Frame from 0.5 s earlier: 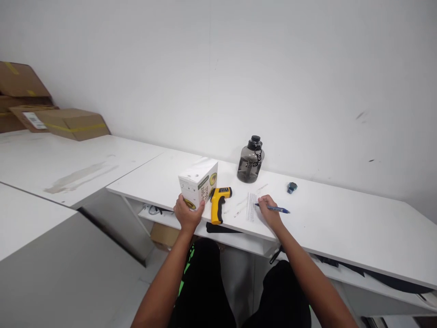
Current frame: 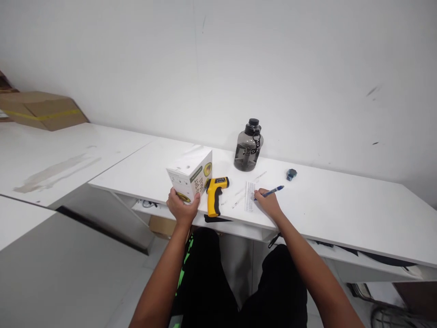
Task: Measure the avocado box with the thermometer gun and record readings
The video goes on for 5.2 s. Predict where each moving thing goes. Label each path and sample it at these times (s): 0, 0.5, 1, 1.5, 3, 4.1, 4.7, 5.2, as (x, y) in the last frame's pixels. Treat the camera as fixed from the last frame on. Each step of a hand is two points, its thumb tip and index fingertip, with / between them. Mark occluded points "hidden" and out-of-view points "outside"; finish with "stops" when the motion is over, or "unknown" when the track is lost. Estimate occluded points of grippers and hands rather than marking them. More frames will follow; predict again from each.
white avocado box: (190, 173) (191, 173) (191, 173) (191, 173) (191, 173) (192, 173) (193, 176) (193, 184)
blue pen: (270, 192) (267, 194) (267, 193) (266, 194) (255, 195) (253, 192) (273, 233) (273, 233)
left hand: (198, 194)/(173, 187) (197, 194)/(174, 186) (198, 194)/(174, 187) (198, 194)/(174, 186) (198, 194)/(175, 186) (198, 193)/(176, 185) (198, 196)/(178, 189) (200, 206)/(179, 200)
right hand: (255, 191)/(263, 199) (255, 192)/(262, 200) (255, 192)/(261, 200) (256, 192)/(263, 200) (265, 187)/(262, 178) (263, 188)/(262, 185) (209, 203)/(221, 191) (210, 206)/(218, 197)

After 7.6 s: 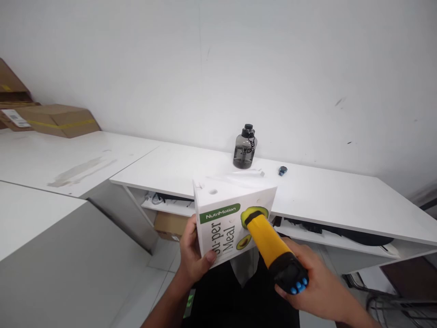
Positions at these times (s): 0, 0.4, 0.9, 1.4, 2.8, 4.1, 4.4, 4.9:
white avocado box: (233, 220) (223, 205) (202, 168) (203, 169) (203, 169) (204, 169) (204, 171) (201, 171)
yellow thermometer gun: (276, 251) (265, 232) (271, 211) (269, 205) (260, 208) (220, 186) stops
blue pen: (258, 185) (258, 185) (258, 185) (258, 185) (258, 185) (258, 185) (248, 177) (265, 175)
left hand: (213, 251)/(208, 215) (213, 226)/(203, 209) (209, 184)/(194, 180) (209, 187)/(194, 181) stops
right hand: (278, 286)/(264, 256) (260, 267)/(257, 231) (259, 222)/(273, 199) (257, 213)/(268, 194) (252, 213)/(265, 195) (219, 183)/(226, 173) (257, 183)/(256, 179) (255, 176)/(254, 183)

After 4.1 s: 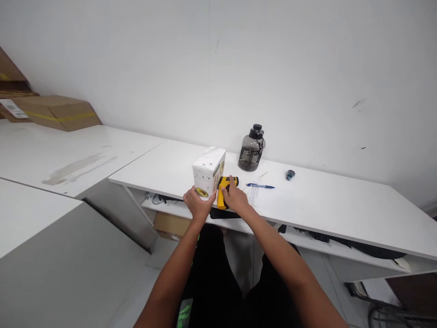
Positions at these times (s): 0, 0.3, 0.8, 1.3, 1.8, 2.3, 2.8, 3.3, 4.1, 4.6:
blue pen: (260, 186) (257, 185) (276, 189) (275, 188) (274, 188) (273, 188) (274, 188) (274, 188) (277, 189) (257, 190)
right hand: (224, 187)/(232, 176) (264, 187)/(263, 183) (263, 181)/(261, 188) (260, 186)/(267, 195) (259, 187)/(266, 195) (260, 187)/(266, 195) (261, 187)/(267, 195) (261, 187)/(269, 195) (269, 180)/(261, 187) (260, 187)/(260, 180)

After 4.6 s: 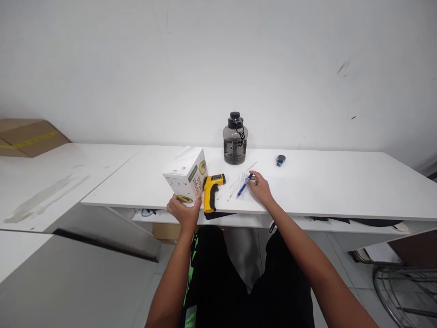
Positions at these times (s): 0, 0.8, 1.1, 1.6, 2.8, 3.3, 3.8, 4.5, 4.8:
white avocado box: (186, 175) (187, 175) (186, 175) (187, 176) (188, 175) (198, 203) (205, 251) (210, 258) (211, 256)
yellow thermometer gun: (212, 190) (212, 190) (212, 190) (212, 190) (216, 189) (250, 214) (272, 283) (260, 280) (261, 280)
blue pen: (244, 186) (243, 176) (247, 174) stops
left hand: (198, 196)/(178, 192) (198, 196)/(179, 192) (198, 196)/(179, 192) (199, 195)/(179, 192) (197, 196)/(179, 192) (191, 225)/(182, 214) (185, 289)/(170, 256) (187, 299)/(171, 262) (191, 301)/(171, 262)
right hand: (249, 181)/(248, 173) (255, 175)/(256, 171) (254, 175)/(257, 171) (246, 182)/(249, 170) (215, 190)/(230, 176) (239, 227)/(244, 215) (268, 310)/(270, 306) (261, 309)/(262, 307) (260, 305)/(259, 300)

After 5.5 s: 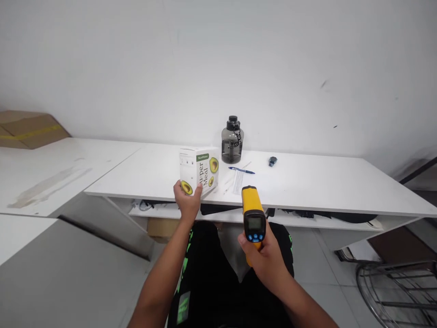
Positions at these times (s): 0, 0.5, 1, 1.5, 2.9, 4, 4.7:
yellow thermometer gun: (264, 230) (275, 211) (264, 208) (244, 205) (219, 185) stops
blue pen: (242, 170) (242, 170) (242, 170) (242, 170) (242, 169) (252, 179) (252, 180)
left hand: (198, 186)/(183, 181) (207, 183)/(192, 181) (207, 183)/(191, 181) (207, 186)/(190, 182) stops

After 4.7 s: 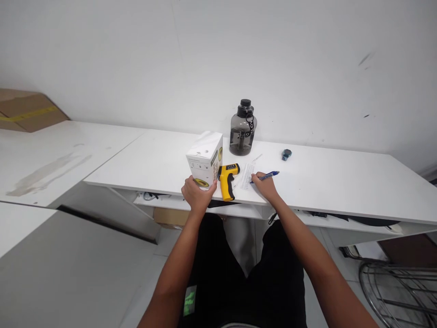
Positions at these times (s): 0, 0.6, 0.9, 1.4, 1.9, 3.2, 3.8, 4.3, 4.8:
white avocado box: (206, 159) (205, 159) (205, 159) (205, 159) (205, 159) (205, 159) (207, 160) (207, 160) (197, 162)
yellow thermometer gun: (227, 179) (227, 179) (227, 179) (227, 179) (227, 179) (227, 179) (228, 180) (231, 179) (227, 202)
blue pen: (266, 177) (267, 177) (267, 177) (266, 176) (270, 177) (252, 168) stops
left hand: (214, 181)/(197, 176) (214, 181)/(197, 176) (214, 181)/(196, 176) (214, 181)/(196, 176) (214, 182)/(196, 176) (214, 182)/(197, 176) (214, 181)/(197, 176) (213, 181)/(196, 176) (204, 177)/(186, 180)
right hand: (253, 175)/(259, 183) (253, 175)/(259, 183) (253, 175)/(259, 183) (254, 175)/(259, 183) (255, 170)/(255, 179) (260, 171)/(261, 166) (221, 178)/(231, 180) (231, 178)/(231, 176) (215, 201)/(232, 183)

